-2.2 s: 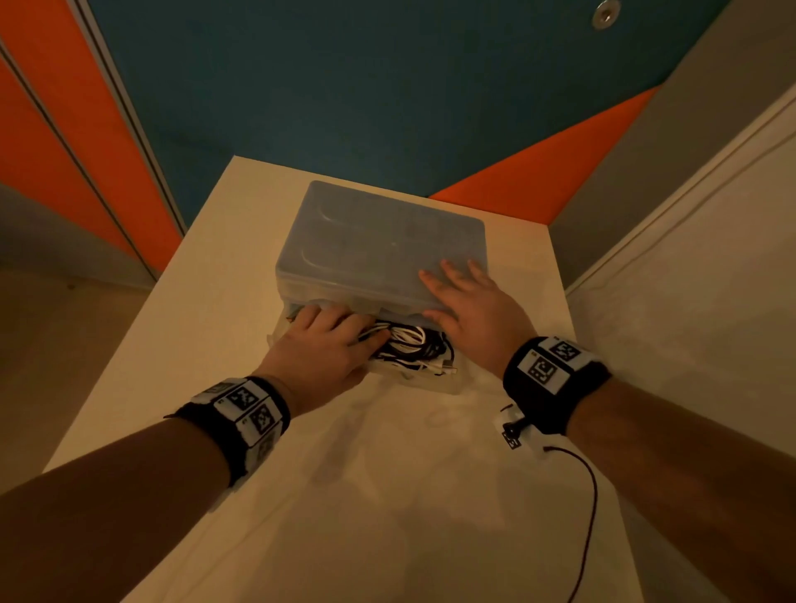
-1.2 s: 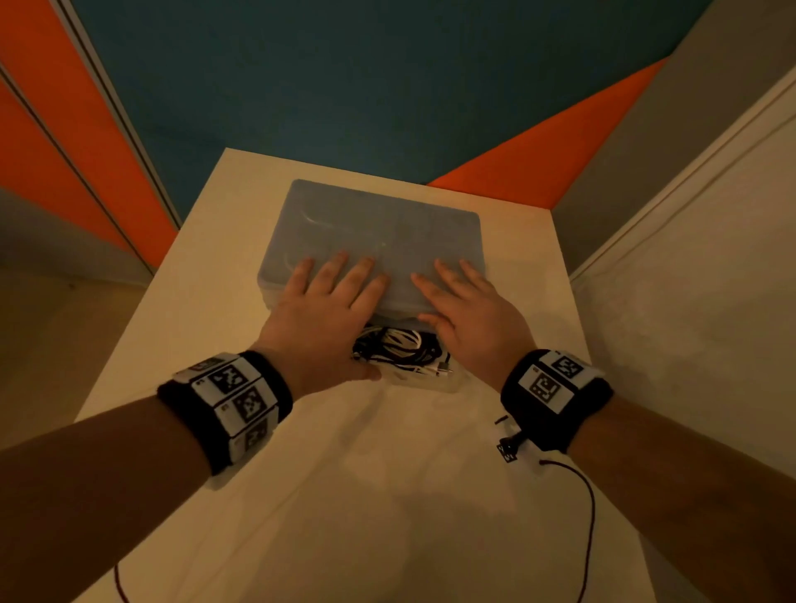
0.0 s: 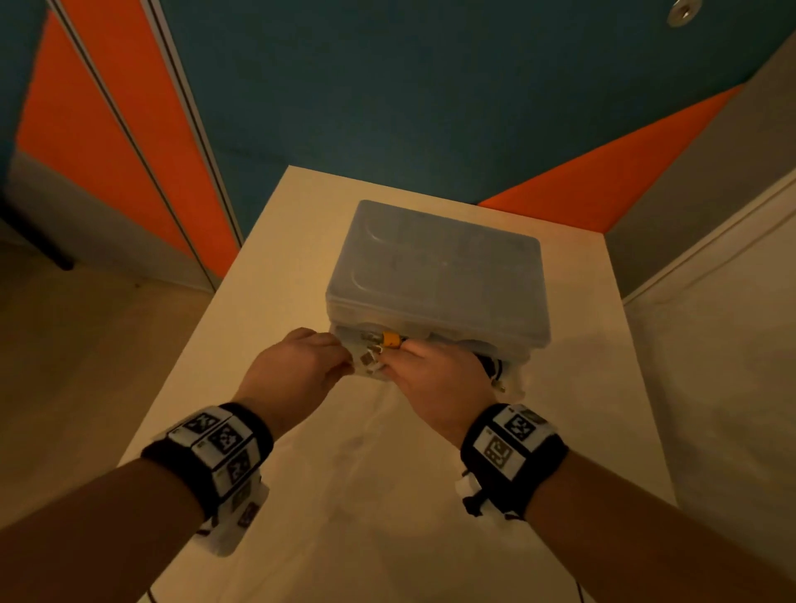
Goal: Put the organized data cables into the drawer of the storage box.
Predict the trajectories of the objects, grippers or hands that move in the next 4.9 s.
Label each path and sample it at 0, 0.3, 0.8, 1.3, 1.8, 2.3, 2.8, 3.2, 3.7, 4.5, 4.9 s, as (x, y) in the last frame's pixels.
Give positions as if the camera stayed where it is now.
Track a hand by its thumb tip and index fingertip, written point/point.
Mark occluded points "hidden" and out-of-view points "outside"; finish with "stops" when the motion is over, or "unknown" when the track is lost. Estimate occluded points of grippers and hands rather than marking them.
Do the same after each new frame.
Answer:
bundle of black and white data cables: (429, 353) (428, 353) (417, 357) (421, 356) (424, 359) (429, 364) (425, 364) (423, 365) (421, 365) (411, 360) (413, 363)
left hand: (341, 377)/(345, 368) (341, 382)/(348, 369) (341, 378)/(347, 372) (336, 377)/(339, 378) (339, 424)/(335, 365) (408, 401)/(413, 362) (374, 412)/(386, 351) (372, 368)/(387, 348) (374, 407)/(380, 361) (371, 378)/(380, 358) (350, 364)/(373, 365)
right hand: (384, 367)/(386, 370) (391, 369)/(386, 366) (385, 365)/(384, 364) (380, 398)/(374, 354) (408, 407)/(386, 356) (475, 395)/(450, 357) (470, 399)/(456, 364) (467, 403)/(452, 366) (466, 408)/(448, 363) (422, 402)/(409, 364) (425, 402)/(410, 367)

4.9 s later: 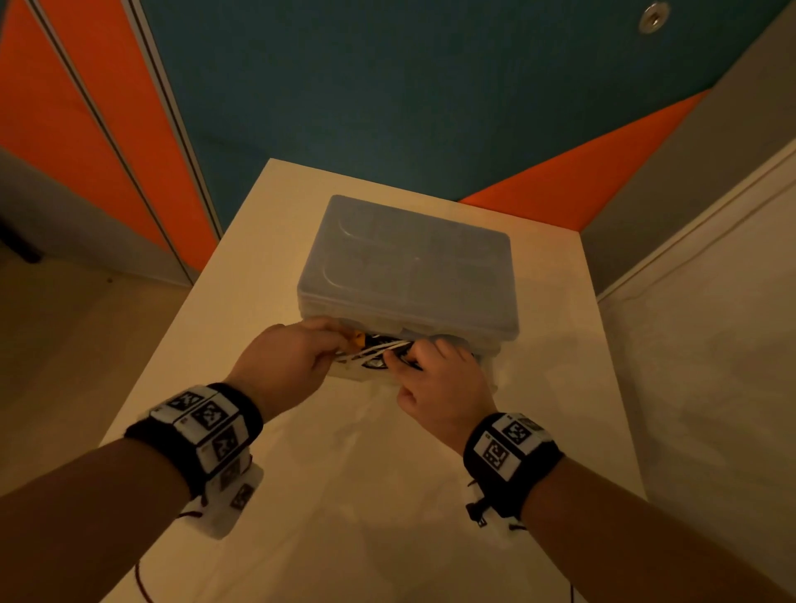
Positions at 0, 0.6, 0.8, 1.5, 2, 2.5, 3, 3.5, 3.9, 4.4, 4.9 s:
bundle of black and white data cables: (393, 352) (394, 352) (395, 352) (397, 351) (401, 353) (430, 355) stops
left hand: (331, 353)/(354, 355) (335, 405)/(349, 358) (366, 387)/(354, 350) (392, 325)/(401, 254) (377, 363)/(396, 260) (366, 362)/(389, 262) (363, 361)/(388, 265) (390, 353)/(391, 268) (405, 355)/(385, 275) (417, 337)/(408, 261) (415, 333)/(421, 270)
right hand: (405, 391)/(390, 357) (405, 386)/(394, 347) (404, 388)/(395, 348) (402, 376)/(396, 345) (401, 382)/(397, 350) (403, 413)/(396, 404) (429, 393)/(457, 292) (435, 381)/(456, 298) (433, 381)/(454, 298) stops

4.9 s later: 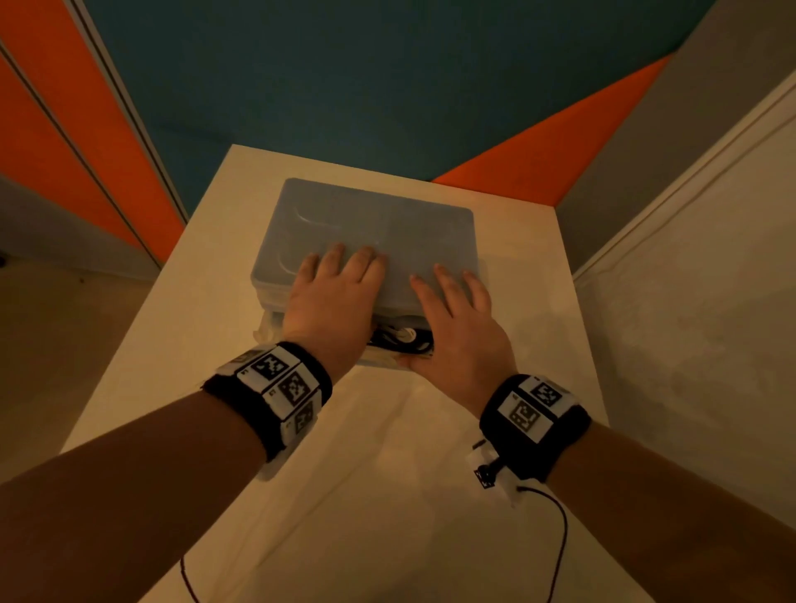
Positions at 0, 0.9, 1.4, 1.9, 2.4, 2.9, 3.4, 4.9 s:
clear plastic drawer: (369, 347) (375, 347) (373, 348) (375, 348) (365, 348) (369, 338) (355, 339) (355, 338)
left hand: (378, 318)/(380, 254) (374, 327)/(376, 262) (370, 325)/(375, 266) (376, 329)/(376, 266) (378, 357)/(377, 255) (381, 339)/(383, 259) (300, 354)/(298, 245) (329, 336)/(321, 241)
right hand: (399, 359)/(417, 277) (400, 327)/(479, 298) (406, 327)/(447, 306) (417, 324)/(459, 304) (408, 369)/(448, 303) (414, 349)/(458, 308) (358, 354)/(360, 261) (353, 344)/(354, 254)

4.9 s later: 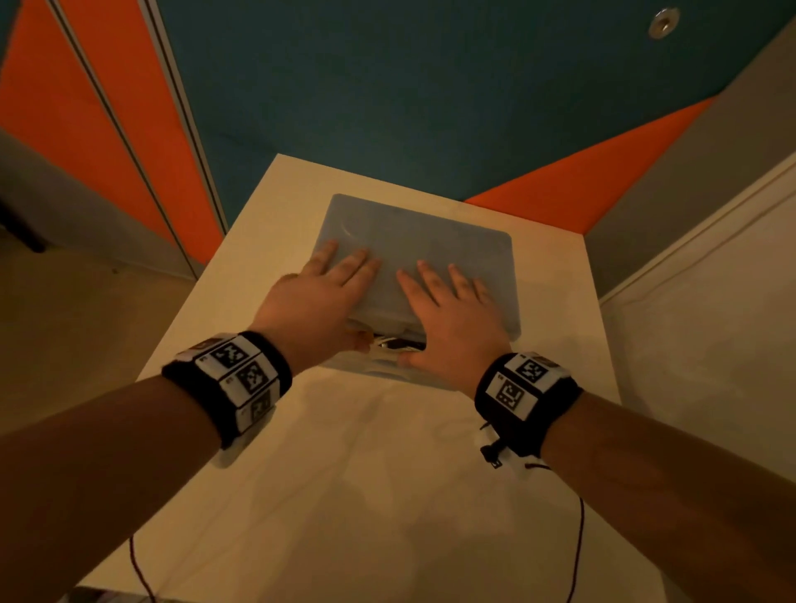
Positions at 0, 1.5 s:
left hand: (372, 345)/(373, 254) (372, 331)/(388, 249)
right hand: (394, 355)/(403, 268) (466, 358)/(475, 295)

